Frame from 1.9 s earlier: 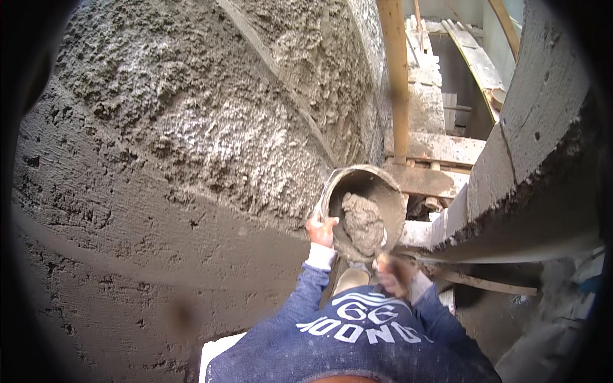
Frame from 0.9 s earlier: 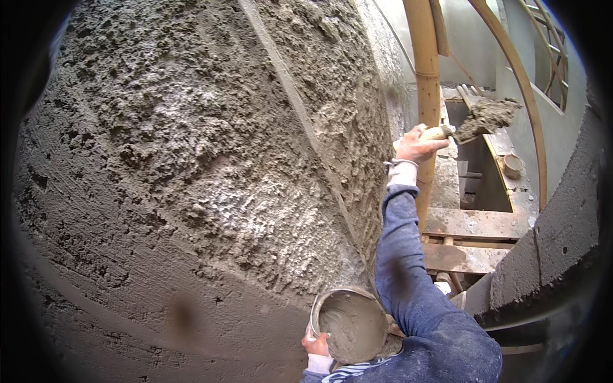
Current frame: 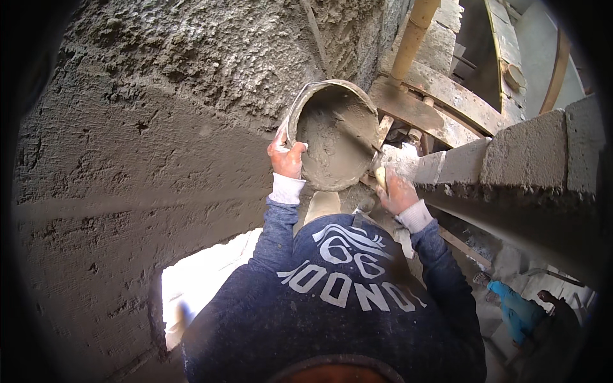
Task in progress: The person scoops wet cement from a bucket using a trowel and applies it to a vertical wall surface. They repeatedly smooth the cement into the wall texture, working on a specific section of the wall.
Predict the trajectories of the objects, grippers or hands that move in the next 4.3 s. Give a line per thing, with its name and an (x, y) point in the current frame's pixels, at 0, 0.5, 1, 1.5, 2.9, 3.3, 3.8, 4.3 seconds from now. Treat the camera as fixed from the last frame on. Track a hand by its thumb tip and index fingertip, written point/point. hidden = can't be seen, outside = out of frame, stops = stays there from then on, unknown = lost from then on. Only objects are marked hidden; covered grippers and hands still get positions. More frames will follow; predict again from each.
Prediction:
cement-stained white bucket: (332, 136) (334, 144) (384, 133) (315, 120) (306, 151) (306, 145) (303, 145) (334, 142)
wooden-handled trowel: (369, 148) (377, 144) (344, 177) (385, 124) outside hidden outside (353, 75)
left hand: (301, 146)/(296, 120) (310, 139)/(309, 110) (305, 140)/(303, 102) (277, 140)/(269, 126) (281, 177)/(271, 161) (278, 171)/(267, 154) (279, 175)/(269, 158) (286, 161)/(279, 146)
right hand: (380, 187)/(387, 166) (383, 160)/(391, 150) (355, 205)/(349, 199) (401, 158)/(379, 144) outside unknown

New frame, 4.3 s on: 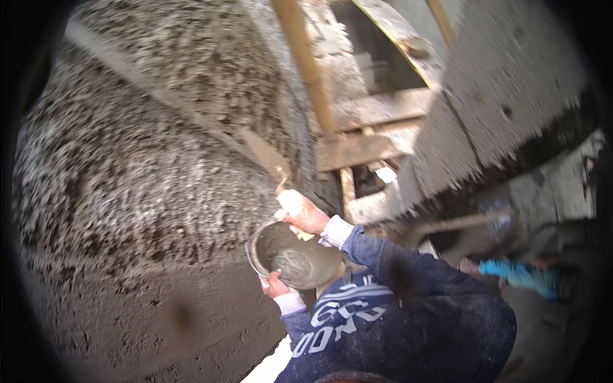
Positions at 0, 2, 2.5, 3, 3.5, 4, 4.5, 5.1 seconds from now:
cement-stained white bucket: (292, 255) (404, 294) stops
wooden-handled trowel: (280, 180) (408, 298) (399, 341) (395, 327) (389, 339) outside hidden hidden
left hand: (277, 273)/(265, 263) (368, 274)/(373, 268) (309, 285)/(309, 281) (344, 258)/(344, 255) (327, 278)/(328, 274) (325, 269)/(324, 267) (332, 271)/(333, 265) (350, 286)/(350, 282)
right hand: (279, 216)/(283, 202) (392, 328)/(412, 317) (384, 350)/(388, 348) (377, 340)/(382, 340) (375, 347)/(378, 345) outside unknown

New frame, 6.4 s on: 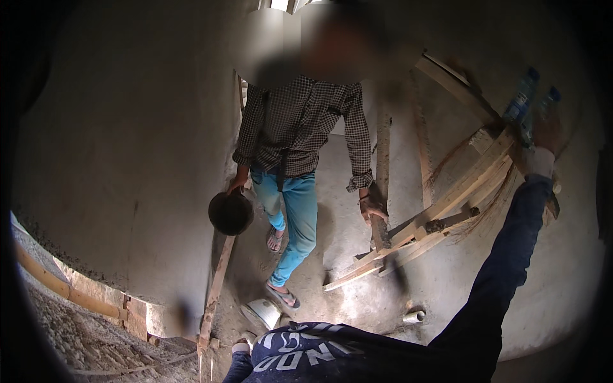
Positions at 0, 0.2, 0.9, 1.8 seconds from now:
blue plastic water bottle: (544, 110) (544, 103) (541, 114) (468, 114)
left hand: (245, 345)/(246, 343) (248, 348)/(247, 346) (252, 352)/(248, 352) (183, 320)/(180, 315)
right hand: (538, 113)/(548, 105) (520, 84)/(535, 76) (509, 70)/(537, 81) (487, 104)/(525, 105)

